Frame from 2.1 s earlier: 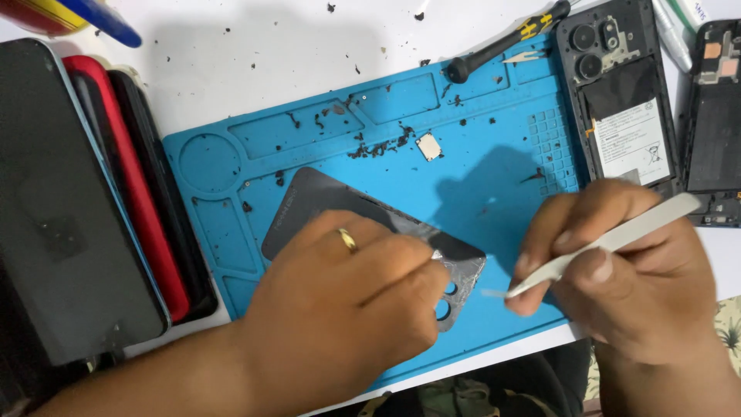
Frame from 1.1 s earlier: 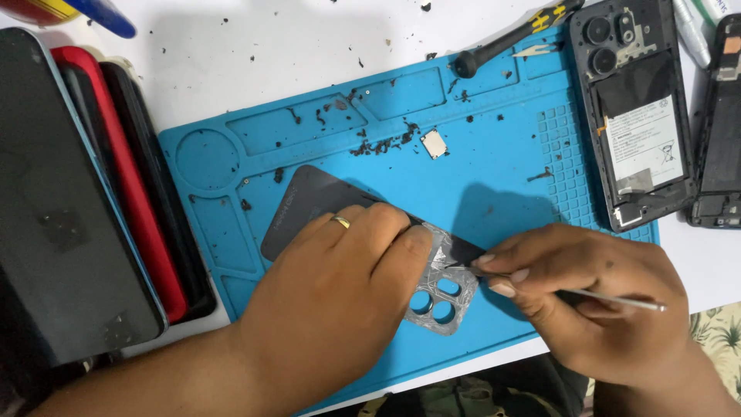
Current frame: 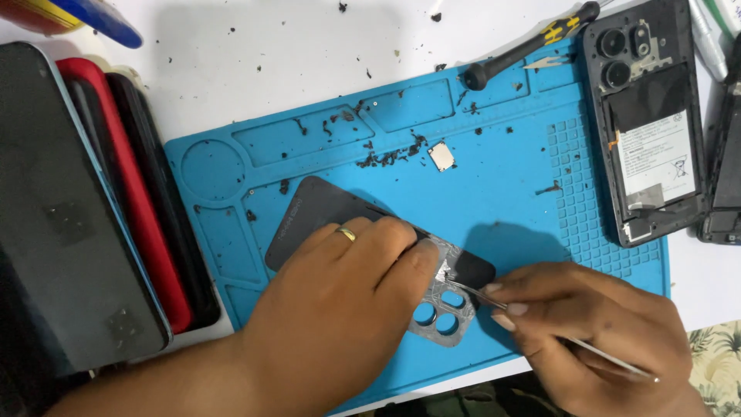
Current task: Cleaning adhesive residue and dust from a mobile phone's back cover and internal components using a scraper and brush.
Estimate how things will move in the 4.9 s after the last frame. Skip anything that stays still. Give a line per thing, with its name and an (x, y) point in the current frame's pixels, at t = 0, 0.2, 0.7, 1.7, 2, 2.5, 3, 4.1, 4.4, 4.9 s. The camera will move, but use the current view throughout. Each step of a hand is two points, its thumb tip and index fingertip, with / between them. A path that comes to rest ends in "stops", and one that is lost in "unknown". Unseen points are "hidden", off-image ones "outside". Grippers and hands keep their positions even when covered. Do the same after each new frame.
silver metal tweezers: (551, 330) (538, 337) (553, 329) (541, 338) (565, 339) (546, 336) (577, 319) (573, 309) (583, 312) (577, 307)
dark gray phone back cover: (379, 261) (378, 260) (379, 260) (378, 260) (379, 259) (377, 259) (379, 253) (382, 255) (389, 254) (394, 257)
left hand: (399, 268)/(424, 253) (406, 273)/(428, 245) (399, 275)/(423, 256) (402, 273)/(428, 246) (376, 271)/(404, 277) (404, 271)/(426, 247) (388, 274)/(416, 262) (395, 270)/(422, 263) (439, 298)/(466, 270) (419, 262)/(435, 246)
right hand: (507, 317)/(509, 328) (501, 330)/(491, 325) (498, 316)/(501, 323) (494, 320)/(494, 318) (505, 322)/(522, 330) (496, 315)/(490, 312) (516, 291)/(519, 290) (522, 301)/(548, 297) (515, 318)/(552, 294) (523, 297)/(548, 299)

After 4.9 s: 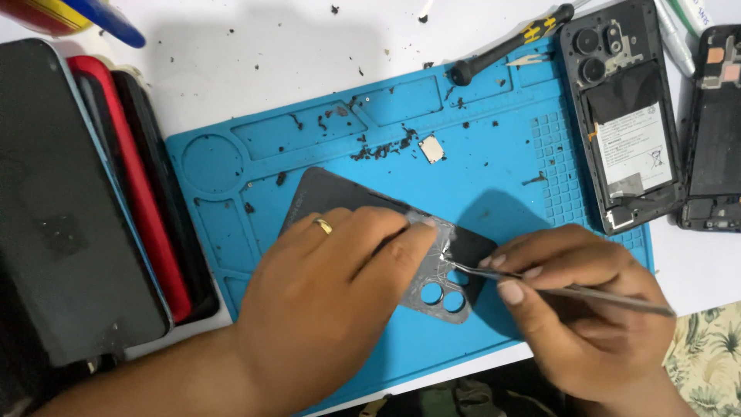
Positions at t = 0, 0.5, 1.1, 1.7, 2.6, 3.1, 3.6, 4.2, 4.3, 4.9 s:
silver metal tweezers: (560, 290) (536, 296) (546, 294) (546, 298) (544, 294) (553, 291) (555, 292) (545, 287) (557, 283) (587, 329)
left hand: (410, 249)/(424, 233) (414, 260)/(428, 242) (402, 253)/(427, 242) (400, 254)/(425, 242) (402, 255)/(421, 246) (405, 256)/(426, 244) (405, 254)/(418, 252) (397, 254)/(417, 254) (397, 252)/(412, 259) (420, 280)/(446, 253)
right hand: (510, 282)/(533, 283) (492, 296)/(499, 294) (488, 281)/(499, 288) (487, 288)/(497, 291) (484, 278)/(493, 288) (486, 271)/(505, 288) (487, 269)/(501, 285) (482, 264)/(493, 273) (487, 265)/(497, 270) (507, 329)/(534, 304)

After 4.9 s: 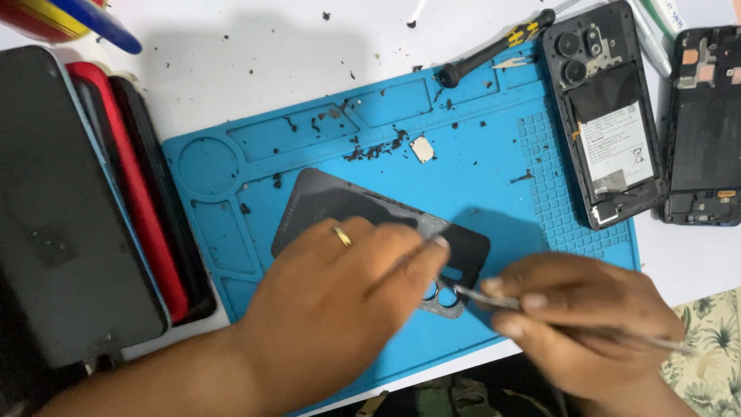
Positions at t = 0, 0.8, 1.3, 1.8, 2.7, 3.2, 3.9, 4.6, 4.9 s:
silver metal tweezers: (573, 321) (666, 314) (546, 270) (497, 234) (492, 229) (503, 227) (532, 234) (525, 238) (527, 240)
left hand: (413, 277)/(438, 250) outside/(440, 400) outside (441, 395)/(447, 386) (440, 343)/(448, 339) (422, 347)/(460, 330) (422, 354)/(463, 327) (430, 342)/(467, 324) (436, 342)/(460, 333)
right hand: (498, 324)/(523, 298) (659, 295)/(666, 293) (496, 245)/(491, 235) (467, 231)/(490, 238) (457, 225)/(469, 229) (476, 228)/(487, 234) (486, 222)/(525, 249) (497, 237)/(520, 249) (497, 237)/(519, 246)

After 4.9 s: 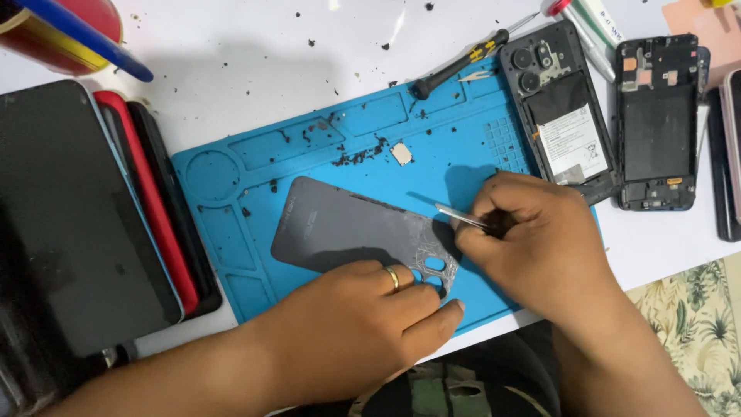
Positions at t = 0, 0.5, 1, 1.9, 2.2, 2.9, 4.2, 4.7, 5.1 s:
silver metal tweezers: (498, 231) (507, 226) (494, 248) (579, 252) (559, 267) (549, 254) (556, 257) (535, 256) (539, 257)
dark gray phone back cover: (367, 236) (368, 239) (385, 234) (442, 264) stops
left hand: (421, 324)/(441, 314) (438, 321)/(420, 334) (426, 319)/(422, 332) (427, 308)/(439, 292) (429, 315)/(441, 294) (429, 303)/(435, 293) (422, 302)/(435, 291) stops
right hand: (472, 230)/(491, 236) (462, 232)/(474, 216) (443, 274)/(472, 245) (579, 261)/(583, 248) (527, 262)/(556, 307) (516, 251)/(523, 248) (517, 254)/(530, 252) (503, 250)/(508, 254) (498, 249)/(512, 256)

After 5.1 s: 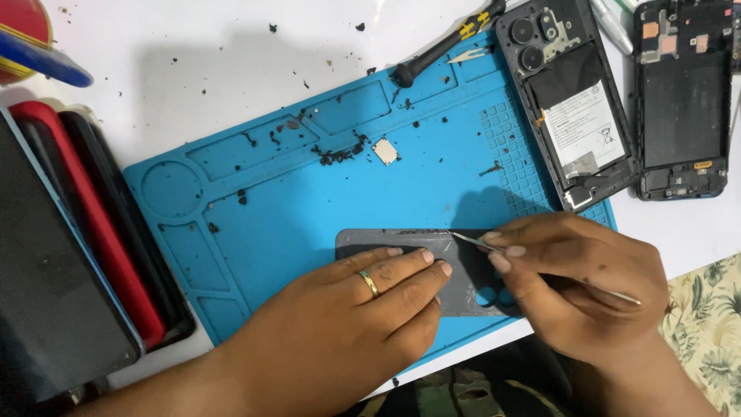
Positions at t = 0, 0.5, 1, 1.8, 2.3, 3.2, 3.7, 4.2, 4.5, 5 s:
silver metal tweezers: (545, 269) (548, 266) (554, 258) (550, 269) (552, 258) (547, 273) (536, 266) (550, 283) (529, 281) (576, 270)
right hand: (497, 260)/(514, 268) (498, 254)/(517, 265) (504, 244)/(524, 256) (500, 262)/(523, 273) (501, 243)/(523, 261) (496, 266)/(516, 274) (490, 261)/(497, 257) (494, 270)/(513, 272) (493, 272)/(484, 264) (504, 249)/(517, 256)

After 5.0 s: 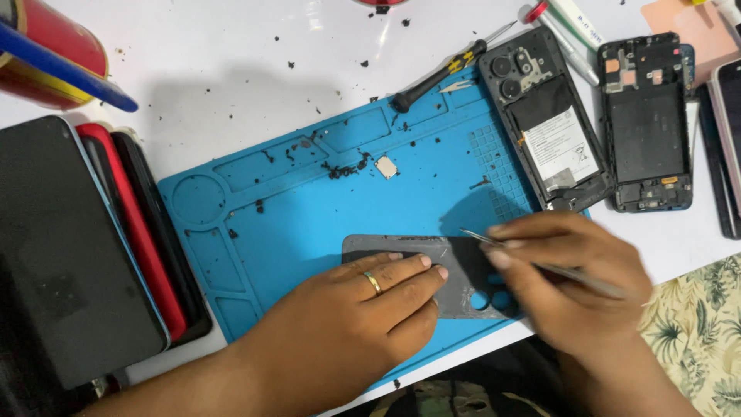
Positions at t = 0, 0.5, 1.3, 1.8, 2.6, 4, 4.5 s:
silver metal tweezers: (553, 268) (531, 264) (531, 268) (523, 269) (545, 324) (545, 251) (528, 253)
left hand: (407, 321)/(427, 312) (407, 320)/(428, 304) (405, 321)/(424, 307) (410, 320)/(423, 310) (414, 329)/(446, 296) outside/(410, 395) (411, 303)/(425, 286)
right hand: (491, 251)/(502, 256) (490, 256)/(505, 259) (483, 257)/(503, 269) (474, 263)/(493, 272) (524, 337)/(534, 318) (509, 249)/(518, 240) (492, 255)/(510, 258)

